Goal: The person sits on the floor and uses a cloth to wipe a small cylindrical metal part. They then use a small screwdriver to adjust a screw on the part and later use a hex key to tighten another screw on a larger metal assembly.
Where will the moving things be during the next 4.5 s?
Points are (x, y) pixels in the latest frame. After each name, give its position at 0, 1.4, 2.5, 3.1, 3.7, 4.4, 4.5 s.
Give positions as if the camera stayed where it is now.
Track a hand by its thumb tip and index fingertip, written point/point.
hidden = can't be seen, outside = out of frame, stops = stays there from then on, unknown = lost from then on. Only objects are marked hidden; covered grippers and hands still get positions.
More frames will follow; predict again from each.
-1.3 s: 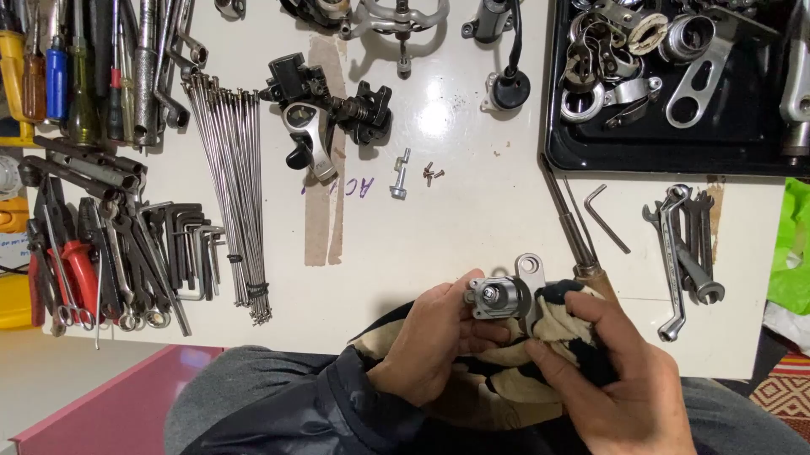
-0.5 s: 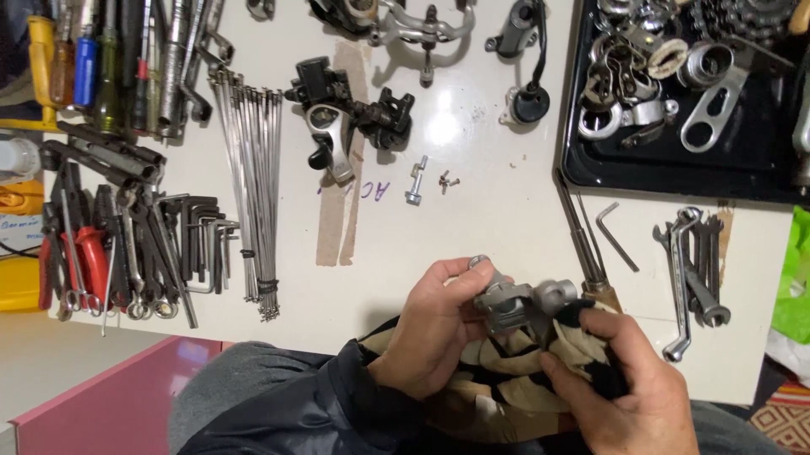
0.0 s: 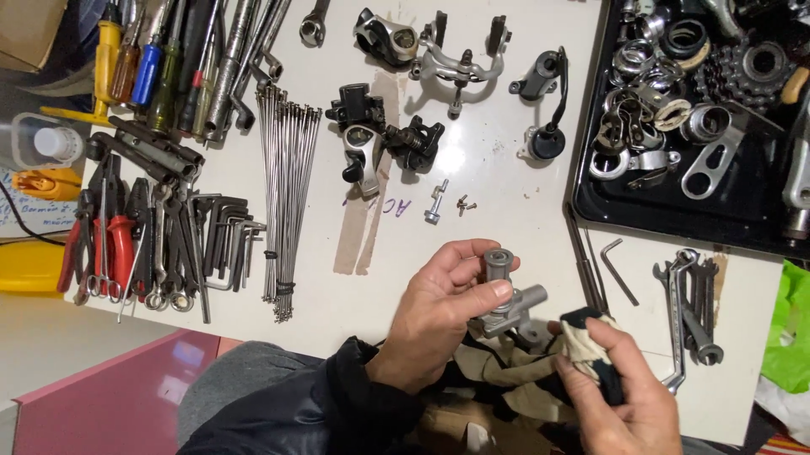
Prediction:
grey metal lock cylinder with bracket: (506, 303) (501, 287) (491, 301) (502, 309) (509, 311) stops
black and beige cloth: (538, 367) (527, 359) (510, 366) stops
left hand: (505, 286)/(502, 252) (522, 307)/(520, 276) (507, 295)/(498, 257) (533, 333)/(537, 287) (541, 338)/(541, 284) stops
right hand: (559, 361)/(573, 332) (546, 350)/(559, 314) (570, 343)/(587, 312) (619, 296)/(613, 288) (609, 271)/(616, 262) stops

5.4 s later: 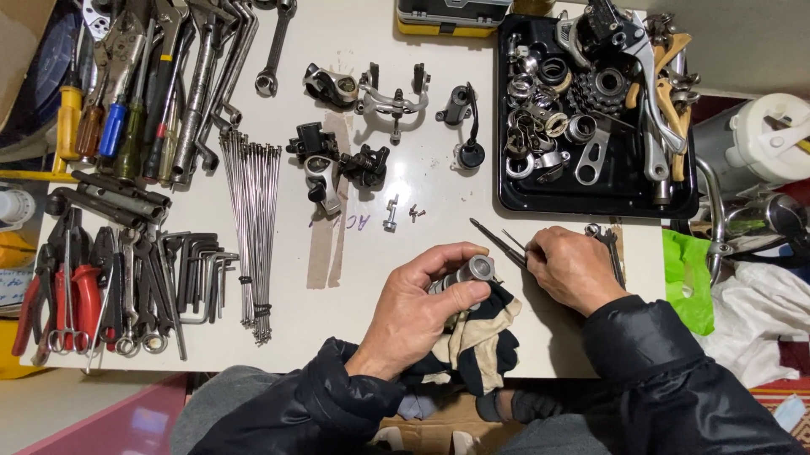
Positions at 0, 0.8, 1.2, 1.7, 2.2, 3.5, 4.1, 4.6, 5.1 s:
dark metal tweezers: (528, 252) (532, 274) (533, 278) (531, 288) (528, 292) (532, 293) (527, 291) hidden hidden
wooden-handled screwdriver: (532, 269) (556, 262) stops
right hand: (531, 255)/(534, 251) (526, 260)/(514, 246) (522, 278)/(508, 260) (517, 290)/(511, 270) (526, 282)/(507, 261) (532, 285)/(511, 264) (526, 284)/(506, 261) (531, 287)/(505, 266) (518, 288)/(500, 268)

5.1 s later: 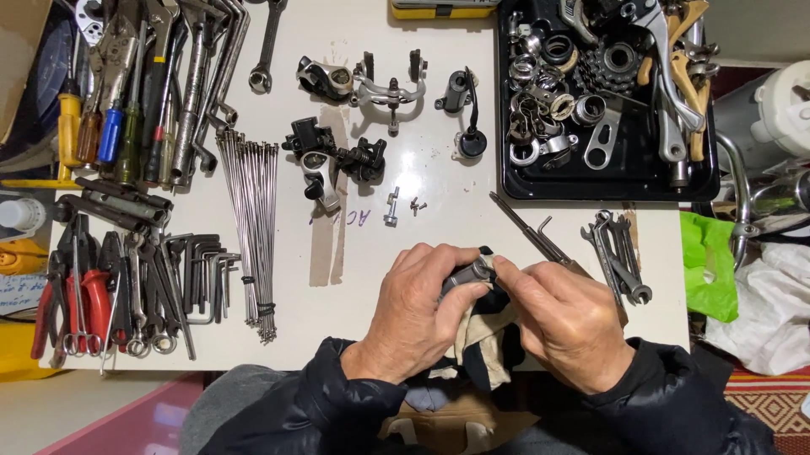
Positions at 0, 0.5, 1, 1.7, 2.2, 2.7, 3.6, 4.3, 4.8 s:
grey metal lock cylinder with bracket: (463, 274) (454, 266) (461, 270) (467, 270) (465, 275) (463, 277) (454, 269) (452, 260) (449, 253)
dark metal tweezers: hidden hidden (514, 283) hidden hidden hidden (510, 281) (513, 307) (527, 330)
left hand: (482, 287)/(474, 259) (480, 276)/(458, 246) (481, 280)/(473, 251) (480, 273)/(474, 252) (485, 285)/(475, 255) (470, 291)/(481, 261) (466, 281)/(469, 254) (464, 272)/(467, 266) (466, 273)/(473, 270)
right hand: (517, 281)/(497, 261) (543, 278)/(522, 250) (497, 283)/(497, 259) (495, 283)/(490, 261) (507, 289)/(493, 267) (519, 292)/(492, 269) (502, 279)/(496, 256) (492, 302)/(493, 311) (496, 296)/(499, 315)

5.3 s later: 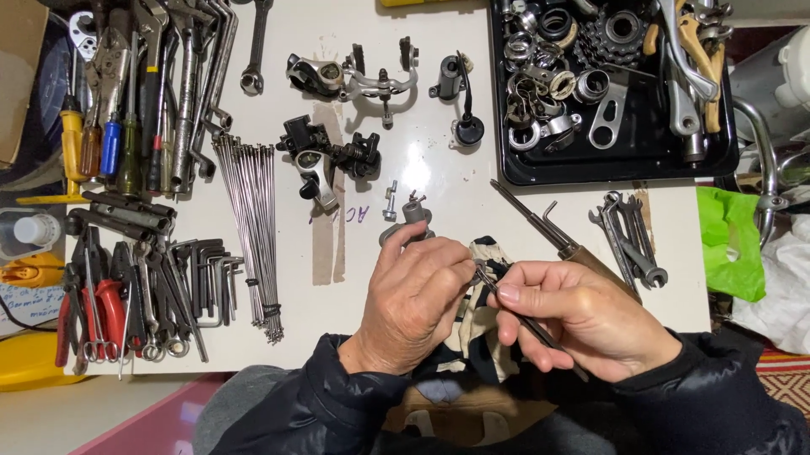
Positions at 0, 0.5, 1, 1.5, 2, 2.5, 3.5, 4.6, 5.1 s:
dark metal tweezers: (533, 325) (520, 323) (510, 311) (504, 307) (503, 305) (505, 301) (515, 299) stops
left hand: (460, 268)/(469, 270) (462, 267)/(461, 270) (465, 269)/(461, 271) (464, 270)/(458, 271) (465, 267)/(458, 258) (461, 269)/(464, 253) stops
right hand: (501, 293)/(499, 311) (496, 297)/(490, 307) (492, 298)/(491, 303) (492, 299)/(490, 304) (489, 298)/(485, 303) (492, 290)/(489, 303) (496, 293)/(495, 277) (493, 286)/(492, 294) (494, 288)/(495, 297)

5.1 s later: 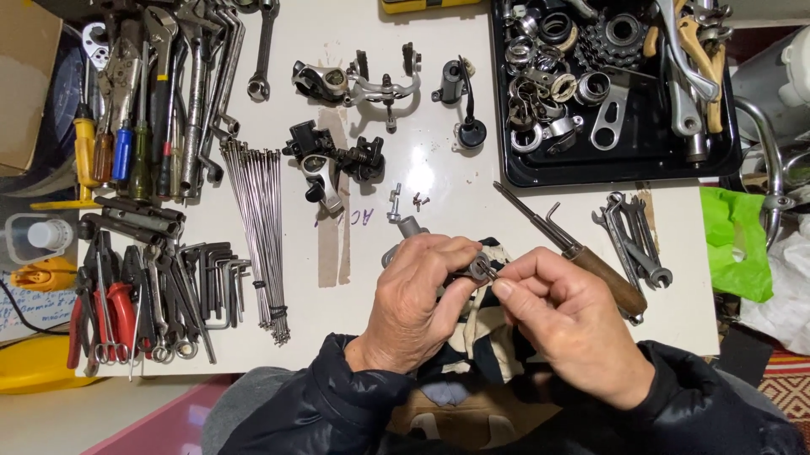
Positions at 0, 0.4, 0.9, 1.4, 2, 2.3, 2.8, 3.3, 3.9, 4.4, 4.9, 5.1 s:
grey metal lock cylinder with bracket: (454, 259) (451, 257) (449, 252) (457, 249) (460, 253) (461, 257) (459, 264) (459, 260) (458, 257) (456, 247) (469, 251) (473, 254)
dark metal tweezers: (518, 294) (516, 292) (517, 284) (513, 288) (524, 291) (530, 293) (528, 292) (526, 289) (523, 289) (539, 277) (548, 279) (546, 280)
left hand: (470, 269)/(471, 253) (474, 270)/(469, 251) (473, 265)/(459, 239) (473, 267)/(469, 236) (476, 265)/(475, 251) (479, 267)/(476, 256) (485, 272)/(471, 257) (471, 269)/(471, 258) (475, 266)/(469, 251) (466, 263)/(469, 233) (473, 267)/(484, 239) (475, 269)/(493, 238)
right hand: (497, 288)/(498, 297) (493, 285)/(499, 300) (507, 276)/(503, 291) (502, 285)/(493, 281) (500, 286)/(496, 288) (505, 284)/(503, 283) (505, 285)/(504, 281) (504, 286)/(504, 299) (500, 287)/(495, 290) (513, 279)/(505, 261) stops

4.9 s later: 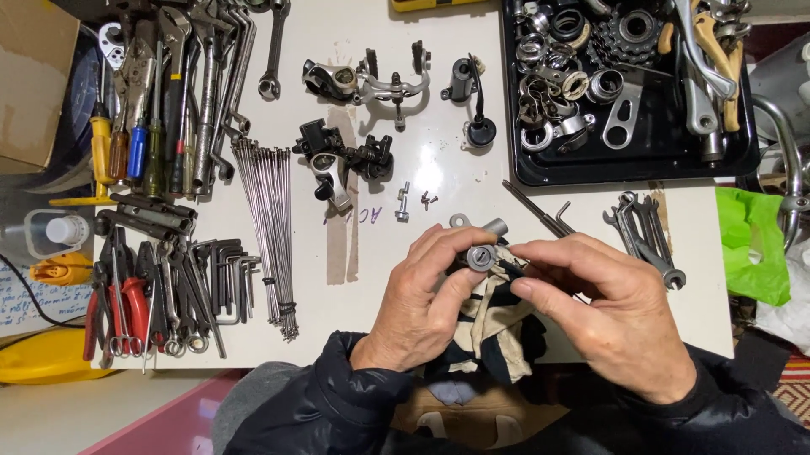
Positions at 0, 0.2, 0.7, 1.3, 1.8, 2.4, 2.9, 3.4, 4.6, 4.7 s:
grey metal lock cylinder with bracket: (475, 250) (478, 254) (481, 260) (485, 265) (494, 272) (492, 275) (492, 272) (495, 276) (447, 239) (446, 237)
left hand: (479, 267)/(490, 239) (480, 269)/(499, 238) (485, 271)/(499, 244) (486, 279)/(505, 247) (493, 283)/(514, 252) (498, 288)/(508, 261) (493, 284)/(506, 253) (496, 286)/(511, 259) (413, 216)/(426, 223) (414, 219)/(425, 217)
right hand: (517, 287)/(513, 254) (520, 284)/(510, 259) (522, 282)/(515, 264) (528, 280)/(518, 269) (532, 286)/(520, 280) (532, 286)/(521, 278) (540, 282)/(528, 275) (532, 293)/(524, 285) (542, 276)/(529, 255) (539, 277)/(526, 254)

